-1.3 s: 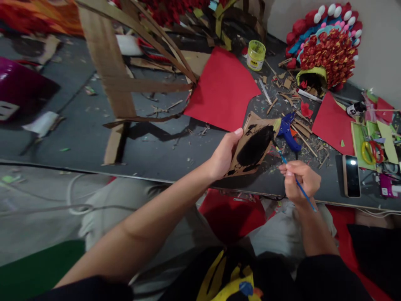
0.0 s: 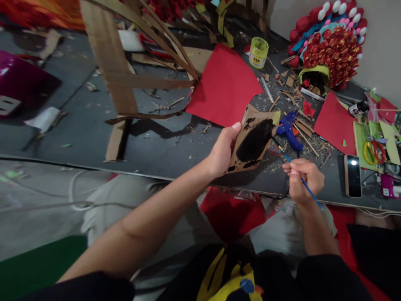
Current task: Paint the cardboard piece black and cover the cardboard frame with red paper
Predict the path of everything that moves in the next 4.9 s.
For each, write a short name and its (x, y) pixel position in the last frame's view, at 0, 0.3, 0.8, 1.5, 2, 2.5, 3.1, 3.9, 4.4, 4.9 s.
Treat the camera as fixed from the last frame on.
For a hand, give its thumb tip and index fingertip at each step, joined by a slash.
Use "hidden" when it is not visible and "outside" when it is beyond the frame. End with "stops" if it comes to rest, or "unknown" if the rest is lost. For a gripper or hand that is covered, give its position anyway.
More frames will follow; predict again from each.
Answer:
cardboard piece with black paint: (254, 140) (252, 138) (253, 138) (254, 140) (254, 142) (257, 146) (258, 147) (263, 145) stops
blue paintbrush: (296, 171) (291, 180) (290, 182) (293, 173) (296, 171) (301, 170) (299, 173) (304, 176) (305, 174) (300, 178)
left hand: (239, 121)/(260, 124) (238, 117)/(260, 121) (236, 119)/(258, 120) (241, 120)/(265, 125) (243, 120)/(269, 132) (249, 127)/(272, 142) (253, 130)/(274, 144) (259, 138)/(272, 141) stops
right hand: (291, 170)/(286, 169) (283, 176)/(276, 182) (283, 178)/(277, 184) (289, 171)/(282, 170) (290, 170)/(285, 169) (294, 169)/(292, 167) (295, 170)/(288, 169) (296, 172)/(293, 175) (298, 170)/(295, 173) (294, 173)/(290, 175)

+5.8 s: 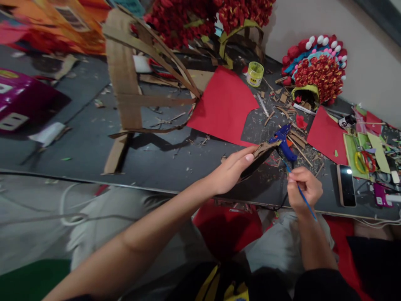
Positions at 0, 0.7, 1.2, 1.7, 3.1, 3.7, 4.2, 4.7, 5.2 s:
blue paintbrush: (296, 184) (289, 194) (290, 188) (296, 178) (288, 184) (280, 187) (284, 193) (291, 182) (282, 196)
right hand: (289, 178)/(287, 181) (282, 189)/(278, 191) (281, 183)/(279, 187) (288, 173)/(286, 177) (281, 176)/(278, 178) (275, 184)/(270, 185) (278, 187)/(273, 190) (283, 181)/(281, 185) (277, 191)/(273, 192)

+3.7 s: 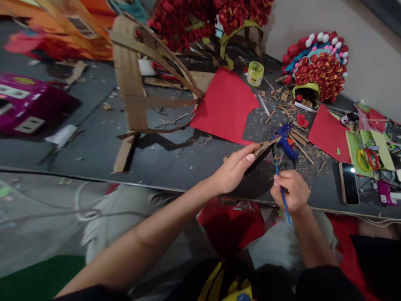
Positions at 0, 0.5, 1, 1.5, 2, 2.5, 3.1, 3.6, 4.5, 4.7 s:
blue paintbrush: (281, 184) (285, 190) (292, 179) (283, 193) (291, 187) (274, 200) (279, 200) (296, 186) (289, 197) (291, 193)
right hand: (276, 181)/(271, 183) (279, 184)/(274, 188) (284, 179)/(281, 182) (278, 188)/(274, 189) (279, 185)/(275, 188) (270, 194)/(265, 197) (275, 193)/(269, 196) (282, 186)/(278, 189) (281, 187)/(276, 191) (282, 187)/(278, 188)

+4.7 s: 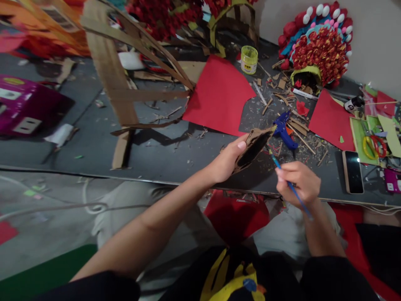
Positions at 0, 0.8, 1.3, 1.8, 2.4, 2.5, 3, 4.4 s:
blue paintbrush: (289, 182) (287, 184) (279, 193) (292, 179) (289, 182) (285, 186) (283, 186) (292, 171)
left hand: (243, 139)/(266, 135) (242, 141)/(265, 137) (243, 141)/(265, 137) (243, 139)/(267, 134) (242, 140)/(265, 135) (242, 140)/(265, 135) (243, 139)/(267, 133) (246, 135)/(267, 144)
right hand: (279, 177)/(274, 178) (277, 181)/(271, 186) (275, 185)/(268, 189) (281, 177)/(274, 179) (280, 178)/(274, 181) (280, 178)/(273, 183) (278, 179)/(272, 184) (281, 168)/(280, 169)

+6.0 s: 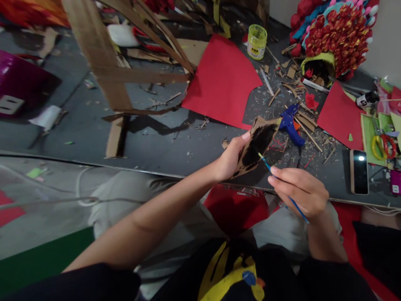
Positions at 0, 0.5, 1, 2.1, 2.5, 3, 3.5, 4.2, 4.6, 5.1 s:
cardboard piece with black paint: (258, 145) (257, 146) (257, 146) (249, 133) (250, 134) (248, 133) (249, 133) (249, 133) (245, 129) (246, 130)
blue paintbrush: (281, 184) (279, 184) (285, 185) (294, 169) (292, 169) (285, 185) (278, 193) (280, 193) (298, 178) (277, 176)
left hand: (253, 129)/(279, 137) (254, 128)/(279, 138) (253, 129)/(278, 138) (228, 110)/(257, 112) (231, 114)/(262, 116) (229, 113)/(257, 120) (229, 113)/(259, 122) (230, 115)/(259, 119) (221, 108)/(256, 114) (223, 110)/(254, 110)
right hand: (275, 185)/(263, 180) (272, 188)/(263, 184) (275, 185)/(267, 186) (277, 169)/(280, 169) (274, 169)/(277, 167) (268, 179)/(259, 176) (268, 186)/(250, 185) (263, 189)/(262, 185) (278, 179)/(286, 179) (265, 178)/(273, 179)

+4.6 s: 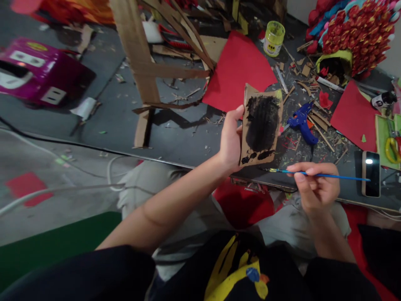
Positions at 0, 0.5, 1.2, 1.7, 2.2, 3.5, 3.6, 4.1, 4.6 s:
cardboard piece with black paint: (261, 125) (263, 126) (260, 124) (262, 124) (262, 125) (253, 117) (253, 118) (250, 116) (246, 115)
blue paintbrush: (315, 175) (293, 172) (315, 176) (311, 173) (316, 176) (310, 163) (312, 178) (301, 168) (301, 168)
left hand: (240, 105)/(272, 111) (242, 106)/(271, 107) (238, 102)/(258, 101) (244, 105)/(270, 112) (241, 103)/(271, 116) (229, 97)/(261, 103) (228, 97)/(263, 106) (225, 98)/(261, 106) (214, 97)/(256, 106)
right hand: (294, 176)/(303, 176) (280, 174)/(289, 175) (294, 172)/(305, 176) (290, 170)/(300, 175) (295, 170)/(305, 175) (292, 166)/(302, 172) (287, 169)/(297, 173) stops

